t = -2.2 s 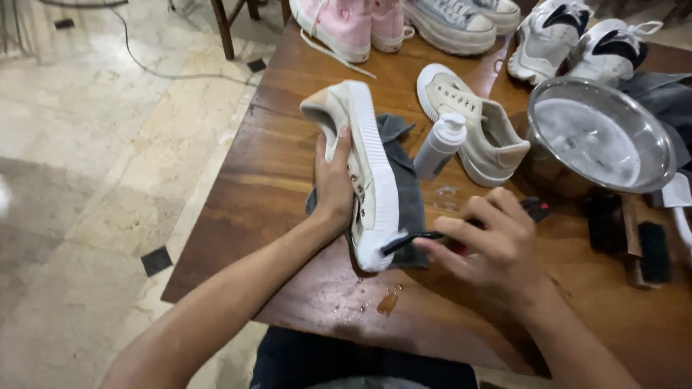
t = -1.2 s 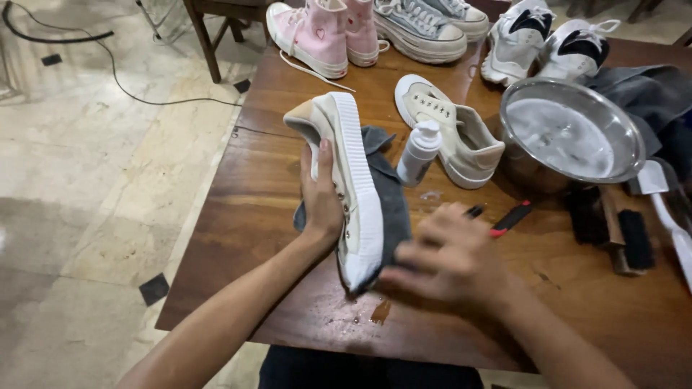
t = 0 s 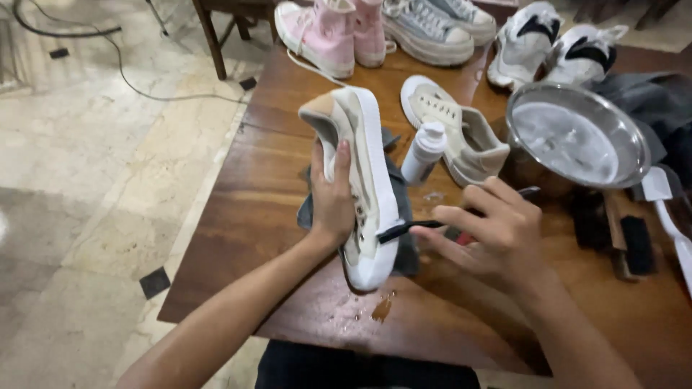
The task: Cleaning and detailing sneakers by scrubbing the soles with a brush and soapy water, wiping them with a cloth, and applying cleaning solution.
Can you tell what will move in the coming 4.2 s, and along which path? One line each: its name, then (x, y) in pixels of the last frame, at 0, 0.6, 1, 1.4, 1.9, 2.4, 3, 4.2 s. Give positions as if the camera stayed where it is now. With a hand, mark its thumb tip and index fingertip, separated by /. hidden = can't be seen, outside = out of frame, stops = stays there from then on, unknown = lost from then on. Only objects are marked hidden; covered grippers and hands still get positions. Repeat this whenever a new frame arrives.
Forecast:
cream sneaker with white sole: (363, 184) (362, 185) (367, 187) (367, 186) (361, 187) (347, 185) (276, 144) (260, 114)
thin black detailing brush: (435, 224) (426, 238) (426, 235) (420, 234) (425, 215) (443, 221) (454, 208) (454, 208)
small dark grey cloth: (401, 205) (401, 205) (401, 205) (401, 205) (401, 205) (401, 205) (349, 194) (316, 143)
left hand: (345, 139)/(328, 121) (341, 146)/(339, 125) (348, 151)/(339, 123) (348, 151)/(340, 123) (341, 148)/(332, 123) (319, 129)/(306, 127) (228, 101)/(242, 109) (237, 105)/(205, 111)
right hand: (412, 241)/(431, 234) (404, 243)/(427, 236) (398, 250)/(417, 241) (403, 238)/(420, 233) (411, 230)/(425, 225) (422, 231)/(438, 225) (347, 234)/(363, 212) (345, 128)/(362, 137)

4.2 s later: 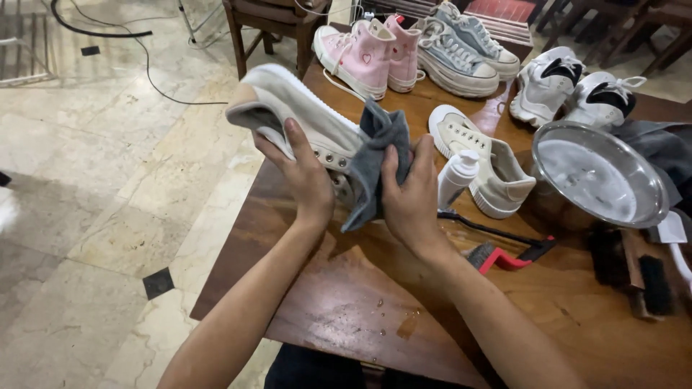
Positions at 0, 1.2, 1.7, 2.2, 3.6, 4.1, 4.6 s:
cream sneaker with white sole: (308, 128) (359, 160) (294, 126) (341, 152) (309, 141) (284, 135) (316, 146)
small dark grey cloth: (376, 160) (397, 163) (349, 205) (382, 179) (367, 175) (354, 210) (369, 203)
left hand: (292, 118)/(256, 121) (356, 121)/(343, 109) (261, 100)/(243, 103) (316, 106)/(285, 107) (291, 107)/(263, 111) (245, 105)/(258, 111) (285, 112)/(279, 123)
right hand: (390, 148)/(404, 158) (396, 150)/(406, 139) (352, 208)/(359, 203) (386, 156)/(400, 146) (347, 205)/(351, 206) (351, 206)/(356, 195) (369, 200)/(380, 194)

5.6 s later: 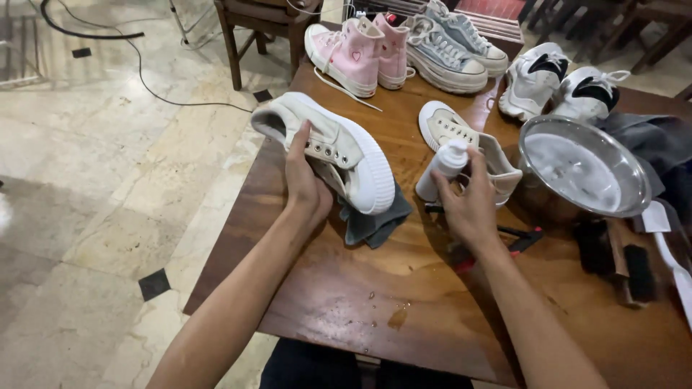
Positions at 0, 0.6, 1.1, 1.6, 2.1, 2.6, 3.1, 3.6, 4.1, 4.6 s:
cream sneaker with white sole: (331, 149) (335, 144) (354, 132) (348, 129) (349, 128) (352, 136) (356, 140) stops
white foam cleaner pump bottle: (442, 171) (423, 214) (451, 199) (444, 194) (454, 189) (458, 187) (457, 187) (458, 188) (457, 196) (451, 189)
left hand: (304, 116)/(316, 115) (334, 116)/(313, 113) (344, 127)/(312, 118) (345, 125)/(302, 127) (336, 118)/(306, 118) (338, 120)/(336, 116) (340, 118)/(335, 123) (336, 123)/(332, 130) stops
right hand: (432, 172)/(465, 145) (389, 219)/(423, 167) (410, 200)/(445, 150) (421, 202)/(440, 155) (428, 197)/(448, 150) (430, 191)/(457, 150) (429, 192)/(458, 148) (431, 189)/(464, 149) (436, 193)/(468, 152) (422, 199)/(450, 157)

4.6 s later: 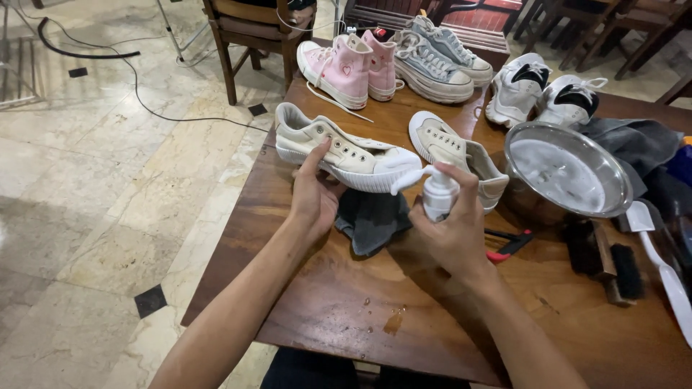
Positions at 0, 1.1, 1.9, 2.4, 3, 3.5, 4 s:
cream sneaker with white sole: (346, 151) (318, 151) (340, 171) (328, 157) (338, 153) (349, 160) (343, 156)
thin black detailing brush: (498, 232) (459, 224) (576, 189) (548, 190) (498, 193) (464, 178) (477, 188)
white foam cleaner pump bottle: (439, 194) (424, 158) stops
left hand: (330, 133)/(323, 146) (305, 130)/(296, 141) (328, 156)/(320, 169) (302, 145)/(323, 133) (329, 133)/(331, 136) (354, 136)/(341, 145) (372, 163)/(341, 149)
right hand: (412, 205)/(437, 164) (457, 223)/(469, 221) (585, 194)/(577, 191) (622, 181)/(620, 183) (496, 193)/(492, 179) (451, 187)/(458, 177) (455, 198)/(466, 194)

